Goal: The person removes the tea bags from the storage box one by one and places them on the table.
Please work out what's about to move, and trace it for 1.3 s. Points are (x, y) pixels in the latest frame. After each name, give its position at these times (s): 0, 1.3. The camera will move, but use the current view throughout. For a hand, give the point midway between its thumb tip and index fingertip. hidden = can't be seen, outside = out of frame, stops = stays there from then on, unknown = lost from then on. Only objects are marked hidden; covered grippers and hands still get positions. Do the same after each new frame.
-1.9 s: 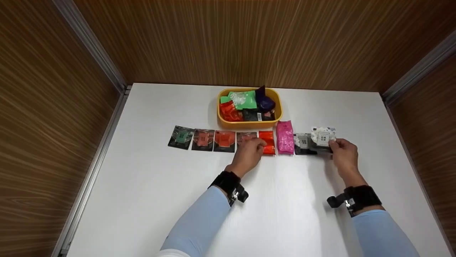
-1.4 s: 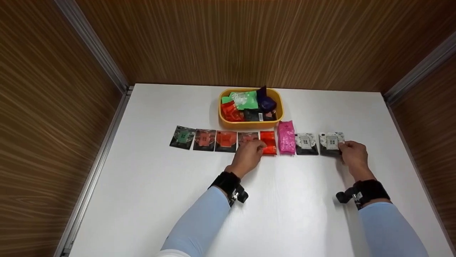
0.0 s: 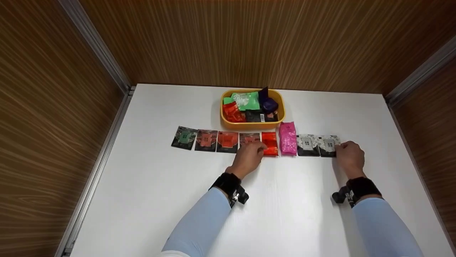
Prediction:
left hand: (269, 149) (251, 120)
right hand: (342, 144) (287, 113)

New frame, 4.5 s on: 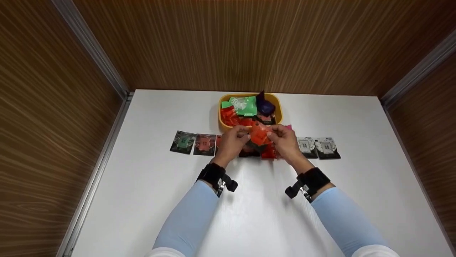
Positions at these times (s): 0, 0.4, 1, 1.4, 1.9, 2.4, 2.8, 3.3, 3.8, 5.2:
orange-red and black tea bag: (260, 137) (262, 138) (266, 144) (287, 146) (336, 145) (348, 149) stops
left hand: (255, 132) (258, 141) (261, 146) (265, 148) (261, 153) (259, 156) (259, 157) (259, 156) (254, 140) (237, 120)
right hand: (271, 130) (271, 136) (277, 146) (300, 147) (350, 147) (364, 148) (362, 148) (366, 149) (322, 124) (241, 121)

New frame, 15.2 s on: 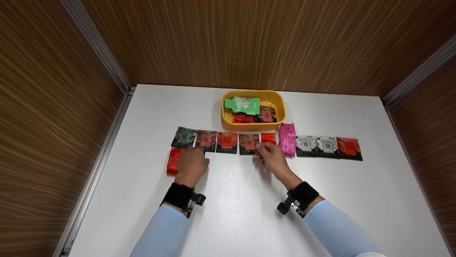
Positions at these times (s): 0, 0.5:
left hand: (209, 155) (240, 128)
right hand: (261, 146) (268, 124)

